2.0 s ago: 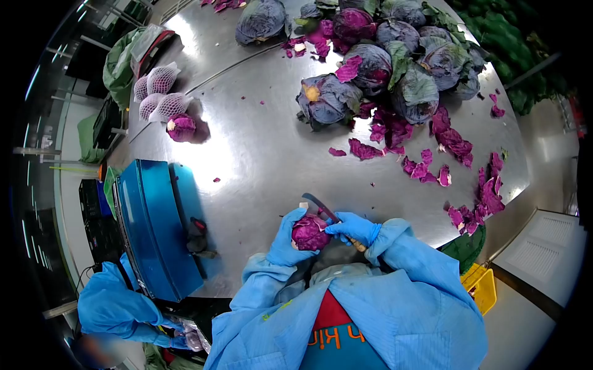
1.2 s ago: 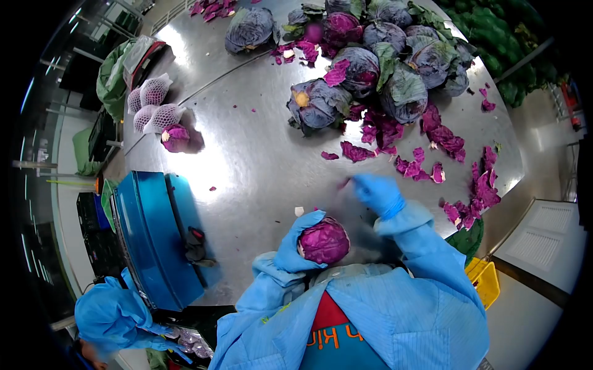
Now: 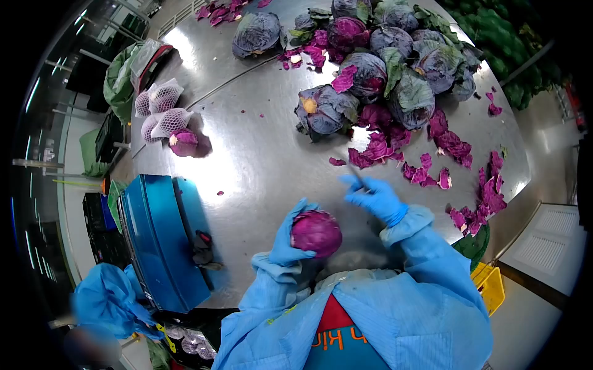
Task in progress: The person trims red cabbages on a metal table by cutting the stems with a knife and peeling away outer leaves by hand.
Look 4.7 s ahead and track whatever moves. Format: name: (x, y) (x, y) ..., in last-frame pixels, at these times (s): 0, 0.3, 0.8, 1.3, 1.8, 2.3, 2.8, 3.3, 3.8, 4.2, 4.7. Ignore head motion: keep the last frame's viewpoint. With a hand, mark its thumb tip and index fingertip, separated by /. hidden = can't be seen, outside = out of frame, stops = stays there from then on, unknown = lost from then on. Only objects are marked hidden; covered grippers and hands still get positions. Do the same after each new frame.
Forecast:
curved knife: (359, 180) (337, 202) (333, 199) (410, 171) (333, 207) (342, 197) (349, 187) (300, 189) (386, 139) (373, 159) (408, 148)
small peeled red cabbage: (316, 233) (328, 232) (322, 234) (320, 223) (323, 211) (336, 227) (308, 195) (309, 194) (229, 152) (203, 163) (179, 174)
left hand: (316, 254)/(308, 200) (334, 251)/(311, 194) (323, 244)/(316, 222) (323, 236)/(311, 208) (333, 232)/(305, 191) (338, 243)/(326, 200) (315, 207)/(289, 172) (310, 196)/(296, 171) (239, 157)/(221, 151) (191, 152)/(183, 150) (173, 164)/(153, 173)
right hand: (350, 197)/(348, 177) (336, 225)/(329, 210) (332, 216)/(330, 213) (393, 188)/(385, 190) (340, 223)/(332, 199) (359, 179)/(355, 167) (344, 200)/(347, 188) (311, 200)/(311, 190) (368, 157)/(372, 153) (366, 172)/(365, 159) (420, 166)/(424, 147)

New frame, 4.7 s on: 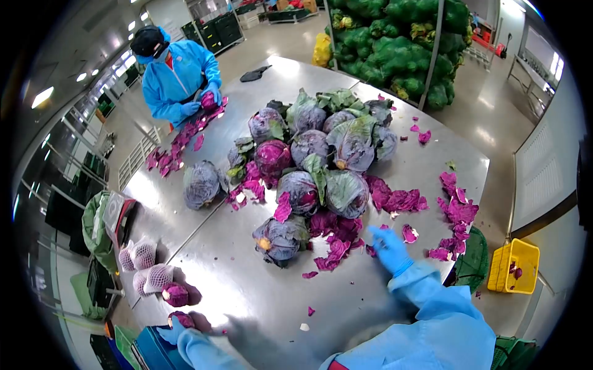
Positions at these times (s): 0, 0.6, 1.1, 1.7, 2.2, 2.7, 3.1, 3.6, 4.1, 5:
curved knife: (362, 233) (389, 203) (434, 157) (382, 129) (288, 196) (378, 95) (351, 128) (298, 132) (307, 141) hidden
red cabbage with dusky outer leaves: (385, 143) (385, 143) (385, 143) (385, 143) (385, 143) (372, 118) (343, 152) (284, 150) (299, 161) (313, 214)
untrimmed red cabbage: (297, 192) (297, 192) (297, 192) (297, 193) (231, 246) (203, 232) stops
round veined red cabbage: (347, 193) (347, 193) (347, 193) (341, 207) (309, 297) stops
large cabbage with green leaf: (352, 144) (352, 144) (352, 144) (351, 154) (279, 226) (297, 213) stops
untrimmed red cabbage: (310, 149) (310, 149) (310, 149) (310, 149) (272, 179) (232, 197) stops
dark red cabbage: (339, 122) (339, 122) (339, 122) (339, 122) (339, 122) (339, 122) (295, 164) (255, 168) (273, 160) (323, 183)
bright purple cabbage: (272, 157) (272, 157) (272, 157) (272, 157) (272, 157) (267, 148) (258, 149) (223, 168) (219, 165) (219, 165)
bunch of purple leaf scraps: (334, 253) (387, 234) (435, 228) hidden hidden hidden hidden hidden hidden hidden
purple cabbage leaf scraps: (404, 201) (415, 207) (468, 190) hidden hidden hidden hidden hidden hidden hidden
left hand: (173, 315)/(158, 324) (391, 252)/(381, 230) (321, 207)/(312, 195) (309, 206)/(283, 177) (250, 248)/(219, 241) (265, 153)/(252, 135) (266, 154)/(245, 140) (231, 174)/(210, 163) (283, 172)/(265, 149) (268, 326)/(230, 327)
right hand: (378, 243)/(372, 228) (391, 215)/(387, 205) (428, 168)/(426, 160) (373, 139)/(369, 136) (300, 206)/(295, 201) (372, 95)/(370, 91) (346, 134)/(346, 142) (296, 138)/(294, 132) (304, 150)/(303, 146) (325, 172)/(320, 167)

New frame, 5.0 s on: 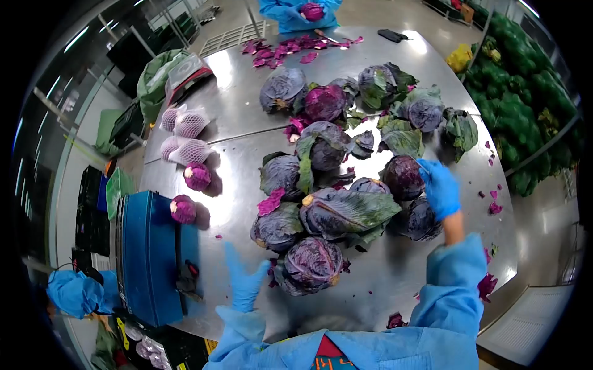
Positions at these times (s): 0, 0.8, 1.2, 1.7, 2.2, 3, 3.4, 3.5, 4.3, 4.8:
curved knife: hidden hidden (434, 171) (427, 216) (390, 251) (409, 269) (369, 286) (367, 285) hidden hidden
red cabbage with dusky outer leaves: (417, 219) (417, 219) (408, 208) (394, 252) (373, 287) (357, 309) (372, 302) (376, 299) (366, 296) (322, 303)
red cabbage with yellow stem: (276, 228) (276, 184) stops
round veined red cabbage: (312, 265) (316, 207) (309, 211) (311, 207) (320, 195) (326, 200) stops
large cabbage with green leaf: (347, 212) (329, 156) (333, 152) stops
dark red cabbage: (403, 177) (398, 147) stops
dark outer cabbage leaf: hidden hidden hidden hidden hidden hidden hidden hidden (361, 250) (344, 250)
left hand: (268, 265)/(232, 243) (320, 228)/(263, 195) (290, 247)/(271, 232) (327, 234)/(290, 220) (338, 221)/(298, 206) (347, 303)/(320, 267) (359, 292)/(346, 251) (360, 292)/(349, 250) (354, 296)/(345, 257) (331, 297)/(302, 263)
right hand: (421, 175)/(419, 166) (335, 181)/(347, 144) (423, 178)/(429, 172) (406, 227)/(410, 215) (377, 269)/(382, 251) (393, 281)/(403, 269) (368, 298)/(373, 288) (368, 296)/(371, 287) (369, 271)/(374, 266) (350, 261)/(353, 247)

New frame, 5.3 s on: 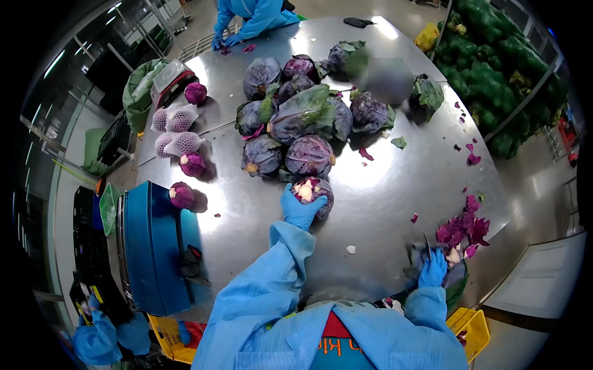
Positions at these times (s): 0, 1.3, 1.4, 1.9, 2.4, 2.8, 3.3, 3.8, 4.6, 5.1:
curved knife: (428, 250) (373, 214) (375, 216) (389, 229) (351, 213) (358, 204) (348, 211) (337, 220) (422, 222) (361, 211)
red cabbage with dusky outer leaves: (312, 196) (338, 234) (325, 234) (346, 226) (350, 223) (350, 224) (315, 234) (321, 236) (348, 232) (350, 235)
cupped purple cabbage leaf: hidden (361, 226) (377, 223) (440, 258) stops
magenta cabbage leaf: hidden hidden hidden hidden hidden hidden (413, 226) (429, 235) stops
left hand: (324, 201)/(293, 185) (347, 249)/(326, 215) (333, 243)/(309, 218) (352, 243)/(333, 204) (357, 241)/(339, 206) (357, 245)/(336, 208) (325, 252)/(294, 222) (323, 258)/(306, 215) (358, 251)/(333, 215) (359, 252)/(339, 215)
right hand: (427, 260)/(432, 251) (372, 222)/(374, 222) (392, 224)/(394, 225) (382, 234)/(389, 218) (355, 223)/(360, 213) (361, 209)/(359, 210) (421, 227)/(431, 222) (342, 244)/(339, 231) (413, 239)/(420, 230) (355, 229)/(359, 225)

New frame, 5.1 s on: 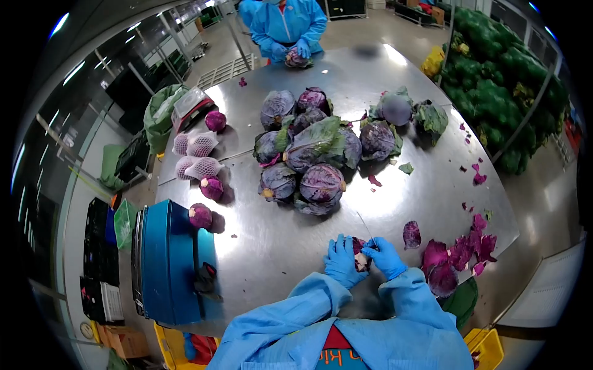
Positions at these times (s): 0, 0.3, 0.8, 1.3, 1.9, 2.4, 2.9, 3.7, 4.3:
curved knife: (369, 233) (378, 259) (367, 230) (365, 236) (365, 239) (366, 242) (351, 236) (382, 224) (363, 237)
red cabbage with dusky outer leaves: (358, 254) (353, 247) (346, 248) (346, 243) (346, 240) (349, 249) (351, 245) (350, 259) (347, 247)
long purple cabbage leaf: hidden hidden hidden hidden hidden hidden hidden (363, 237) (387, 234)
left hand: (367, 270)/(347, 236) (360, 266)/(344, 229) (350, 270)/(328, 242) (354, 259)/(331, 226) (359, 258)/(332, 229) (360, 265)/(335, 232) (364, 258)/(334, 228) (357, 276)/(338, 241) (362, 263)/(333, 235)
right hand: (362, 250)/(366, 246) (369, 275)/(367, 270) (353, 248)/(362, 241) (367, 248)/(372, 251) (359, 240)/(363, 244) (365, 250)/(370, 238) (359, 243)/(360, 232) (378, 232)/(378, 239) (356, 254)/(361, 243)

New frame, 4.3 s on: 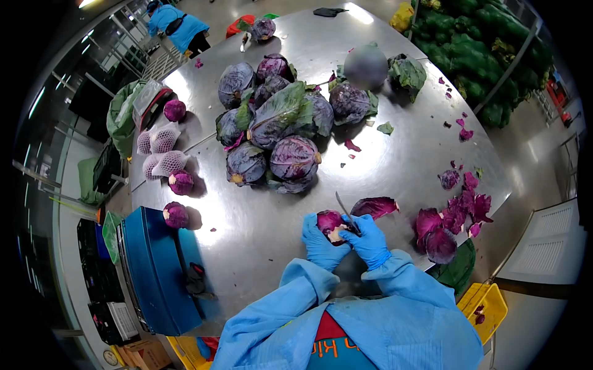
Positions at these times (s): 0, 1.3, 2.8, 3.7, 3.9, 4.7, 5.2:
curved knife: (347, 214) (402, 202) (340, 207) (360, 225) (364, 229) (342, 224) (337, 214)
red cabbage with dusky outer leaves: (332, 227) (324, 238) (320, 235) (330, 249) (335, 245) (334, 225) (334, 222)
long purple cabbage leaf: (374, 207) (384, 212) (441, 214) stops
left hand: (350, 242)/(314, 215) (334, 258)/(306, 221) (327, 247)/(304, 223) (332, 267)/(311, 225) (337, 261)/(310, 230) (349, 241)/(316, 211) (350, 240)/(318, 210)
right hand: (342, 234)/(346, 220) (406, 211)/(408, 206) (336, 220)/(339, 209) (400, 231)/(404, 218) (357, 237)/(357, 232) (348, 231)/(356, 235) (342, 221)/(352, 230)

